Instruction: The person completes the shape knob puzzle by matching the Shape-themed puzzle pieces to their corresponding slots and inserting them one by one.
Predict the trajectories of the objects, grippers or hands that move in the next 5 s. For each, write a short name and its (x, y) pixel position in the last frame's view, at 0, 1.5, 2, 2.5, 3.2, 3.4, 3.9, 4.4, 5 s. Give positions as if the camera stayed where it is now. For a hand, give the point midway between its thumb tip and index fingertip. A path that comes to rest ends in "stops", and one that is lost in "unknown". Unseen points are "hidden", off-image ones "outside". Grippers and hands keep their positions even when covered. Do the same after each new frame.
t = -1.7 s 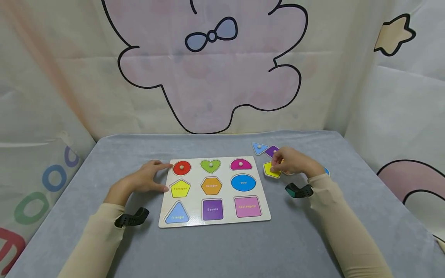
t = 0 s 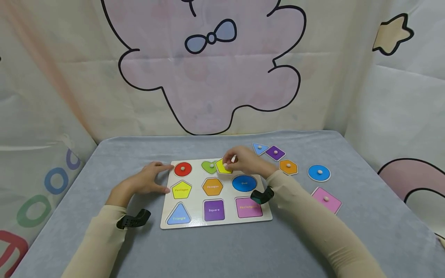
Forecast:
yellow pentagon puzzle piece: (225, 166) (181, 189) stops
right hand: (227, 167) (183, 189) (181, 191) (181, 191) (179, 188) (181, 187) (188, 183) (199, 181) (216, 179)

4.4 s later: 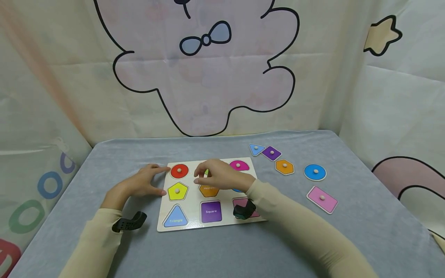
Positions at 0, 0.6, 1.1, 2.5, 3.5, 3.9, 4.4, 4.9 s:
orange hexagon puzzle piece: (284, 168) (284, 168) (284, 168) (285, 166) (273, 163) (263, 161) (254, 164) (241, 163)
right hand: (196, 182) (213, 179) (224, 176) (285, 164) (277, 162) (266, 162) (258, 164) (244, 163)

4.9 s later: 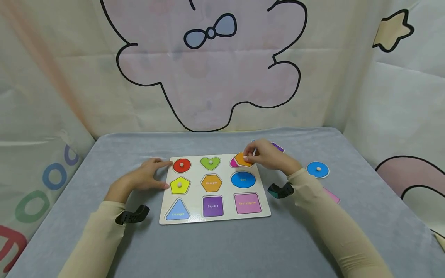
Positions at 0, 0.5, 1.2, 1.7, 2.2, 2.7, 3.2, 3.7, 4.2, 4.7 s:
orange hexagon puzzle piece: (244, 160) (227, 173) (212, 182) stops
right hand: (247, 160) (229, 172) (214, 182) (213, 183) (213, 183) (212, 183) (212, 183) (218, 176) (232, 170) (255, 159)

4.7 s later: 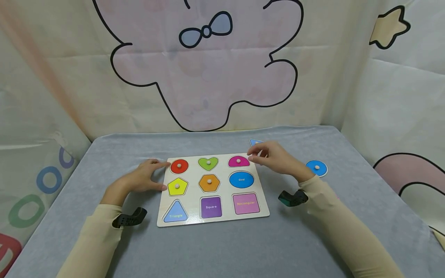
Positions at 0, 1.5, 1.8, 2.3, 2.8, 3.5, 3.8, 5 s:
blue oval puzzle piece: (316, 168) (315, 169) (311, 164) (294, 156) (281, 150) (261, 157) (254, 165) (243, 176)
right hand: (252, 159) (321, 169) (316, 165) (299, 155) (285, 150) (265, 159) (258, 166) (247, 176)

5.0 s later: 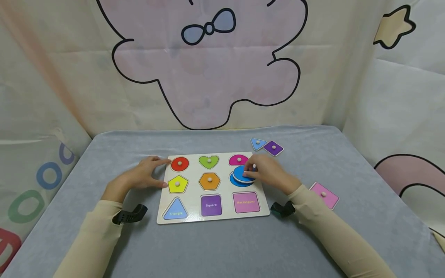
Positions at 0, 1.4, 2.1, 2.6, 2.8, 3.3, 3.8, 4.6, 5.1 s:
right hand: (248, 175) (245, 179) (245, 179) (245, 180) (244, 180) (252, 168) (260, 145) stops

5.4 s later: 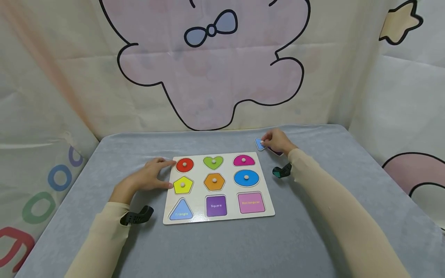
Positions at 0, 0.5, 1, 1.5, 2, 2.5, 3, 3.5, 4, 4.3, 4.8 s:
light blue triangle puzzle piece: (261, 144) (260, 142) (253, 142) (243, 145) (232, 156) (218, 170) (206, 182) (196, 193) (187, 207) (182, 210) (179, 213)
right hand: (266, 143) (265, 141) (258, 141) (247, 145) (236, 155) (223, 169) (209, 182) (198, 193) (188, 206) (184, 209) (180, 212)

